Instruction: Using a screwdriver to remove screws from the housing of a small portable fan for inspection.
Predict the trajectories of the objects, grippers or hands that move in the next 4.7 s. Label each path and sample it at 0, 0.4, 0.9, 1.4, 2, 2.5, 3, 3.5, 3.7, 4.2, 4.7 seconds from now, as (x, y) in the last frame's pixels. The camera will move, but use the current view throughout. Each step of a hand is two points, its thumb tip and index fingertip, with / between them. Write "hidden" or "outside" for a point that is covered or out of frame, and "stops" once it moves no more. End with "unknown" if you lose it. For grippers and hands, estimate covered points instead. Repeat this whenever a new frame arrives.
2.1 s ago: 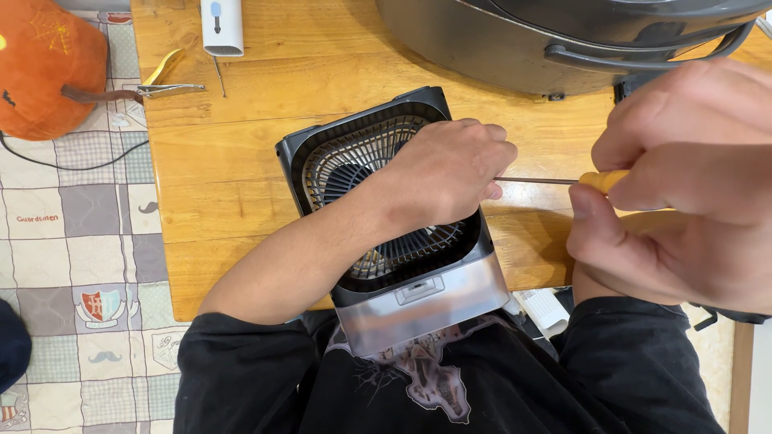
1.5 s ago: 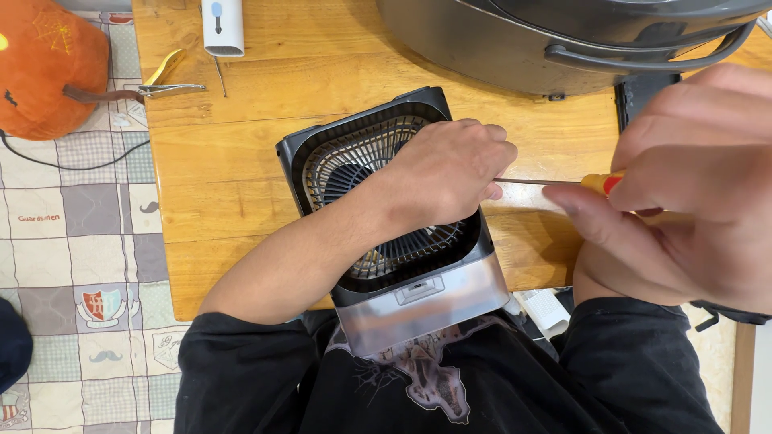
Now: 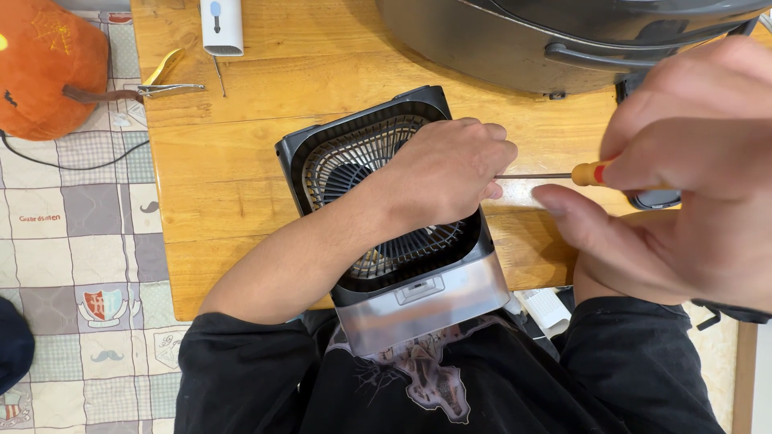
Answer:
yellow and red screwdriver: (587, 175) (590, 176) (597, 178) (588, 186) (592, 185) (590, 191) (592, 188) (586, 191) (592, 182) (642, 171) (663, 174)
left hand: (498, 196)/(481, 184) (498, 197)/(481, 183) (497, 198)/(482, 183) (497, 196)/(483, 181) (497, 196)/(478, 184) (497, 197)/(482, 182) (497, 196)/(482, 181) (496, 197)/(483, 181) (497, 198)/(483, 181) (500, 213)/(481, 183) (500, 229)/(484, 184)
right hand: (544, 198)/(618, 186) (548, 195)/(620, 178) (561, 187)/(629, 203) (565, 204)/(626, 210) (548, 202)/(636, 211) (559, 206)/(634, 216) (566, 199)/(633, 215) (563, 206)/(624, 221) (553, 203)/(641, 204) (615, 186)/(719, 180) (631, 189)/(676, 177)

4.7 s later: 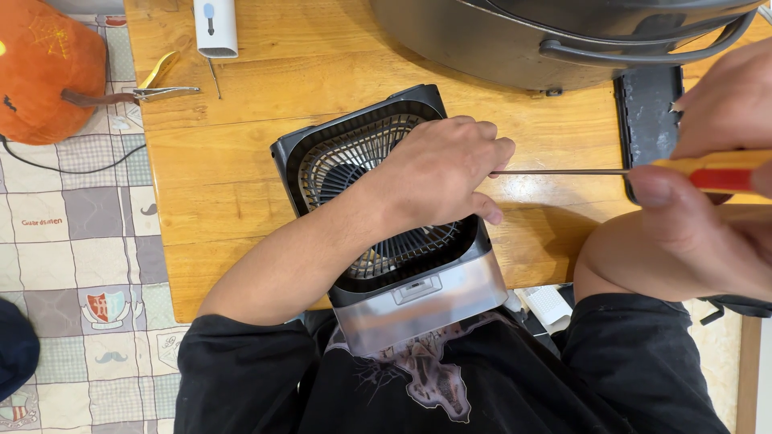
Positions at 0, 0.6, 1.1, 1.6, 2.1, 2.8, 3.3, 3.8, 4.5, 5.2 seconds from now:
yellow and red screwdriver: (661, 169) (598, 167) (599, 171) (595, 165) (592, 177) (590, 180) (594, 180) (619, 162) (657, 168) (609, 165)
right hand: (629, 184)/(675, 171) (569, 192)/(651, 181) (562, 189)/(650, 188) (550, 192)/(646, 186) (555, 197)/(630, 209) (558, 197)/(636, 205) (559, 202)/(655, 207) (601, 191)/(667, 158) (625, 182)/(670, 166) (582, 183)/(648, 178)

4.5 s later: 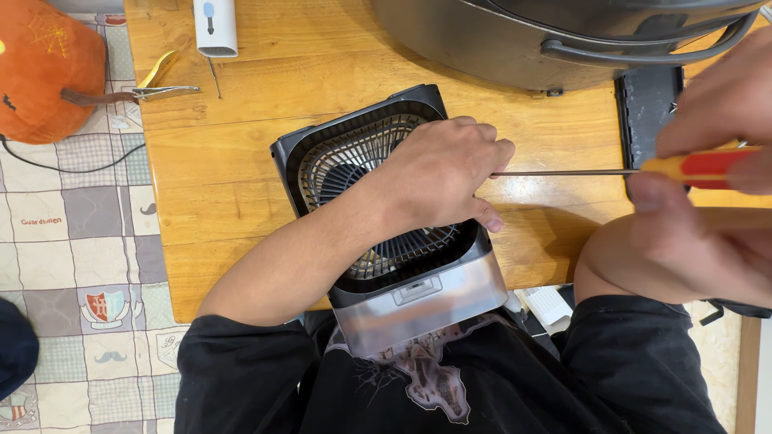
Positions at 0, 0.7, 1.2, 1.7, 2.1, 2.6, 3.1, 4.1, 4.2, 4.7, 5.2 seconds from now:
yellow and red screwdriver: (656, 169) (608, 166) (601, 162) (602, 160) (605, 157) (595, 180) (599, 180) (607, 178) (605, 180) (602, 178) (597, 178)
right hand: (625, 183)/(669, 167) (581, 184)/(647, 179) (571, 175)/(652, 187) (574, 177)/(648, 173) (572, 178)/(643, 170) (628, 182)/(599, 154) (637, 181)/(591, 138) (590, 194)/(591, 184) (601, 196)/(600, 180) (579, 183)/(601, 185) (572, 189)/(603, 194)

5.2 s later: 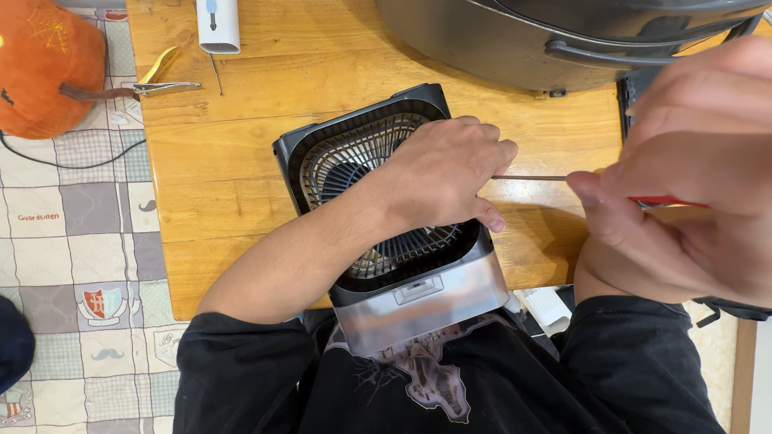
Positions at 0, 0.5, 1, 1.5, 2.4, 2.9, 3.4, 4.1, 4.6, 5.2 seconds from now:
left hand: (497, 232)/(484, 181) (498, 234)/(482, 181) (506, 216)/(479, 186) (505, 214)/(481, 184) (501, 203)/(483, 181) stops
right hand: (575, 192)/(607, 197) (573, 196)/(613, 215) (571, 201)/(612, 218) (563, 190)/(630, 204) (559, 189)/(628, 207) (558, 192)/(628, 208) (561, 194)/(639, 205) (558, 187)/(650, 202) (563, 193)/(639, 198) (552, 195)/(645, 202)

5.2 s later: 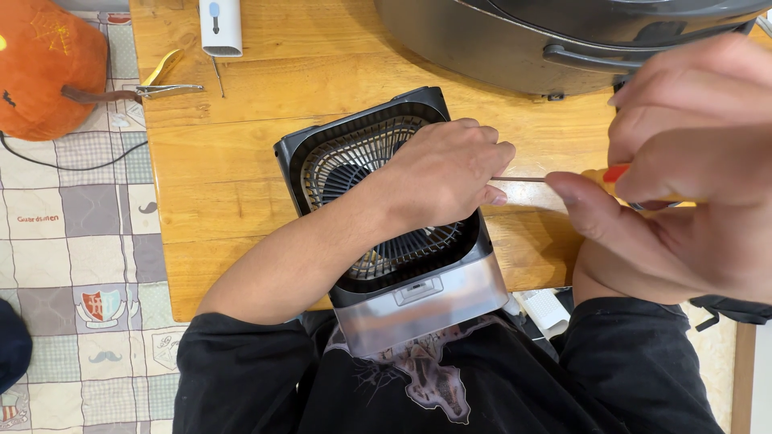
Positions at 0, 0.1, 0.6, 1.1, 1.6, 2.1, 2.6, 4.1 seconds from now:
right hand: (550, 195)/(641, 202) (561, 190)/(639, 202) (558, 185)/(647, 200) (557, 199)/(627, 212) (554, 202)/(644, 216) (557, 190)/(659, 205) (552, 196)/(658, 209) (561, 203)/(652, 208)

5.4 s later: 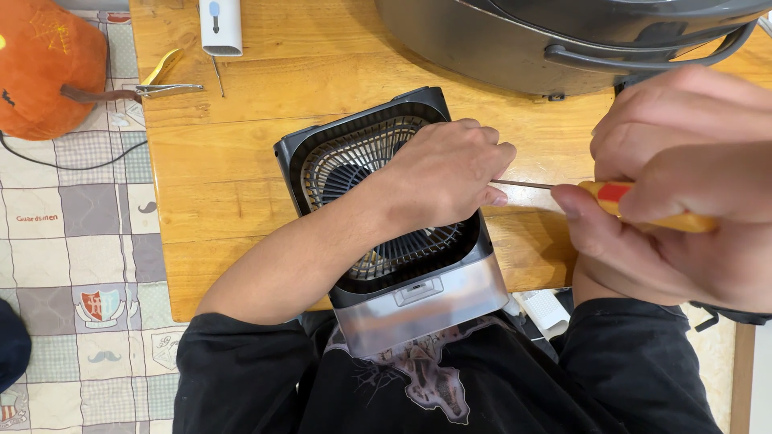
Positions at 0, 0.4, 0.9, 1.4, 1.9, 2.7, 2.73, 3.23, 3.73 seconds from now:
yellow and red screwdriver: (592, 189) (590, 190) (596, 184) (594, 183) (592, 188) (604, 197) (604, 197) (610, 198) (634, 205)
right hand: (557, 203)/(653, 220) (568, 209)/(653, 206) (571, 200)/(655, 206) (562, 201)/(655, 199) (570, 212)/(658, 218) (585, 223)/(661, 216) (586, 224)/(660, 216) (594, 221)/(675, 220) (611, 228)/(697, 218)

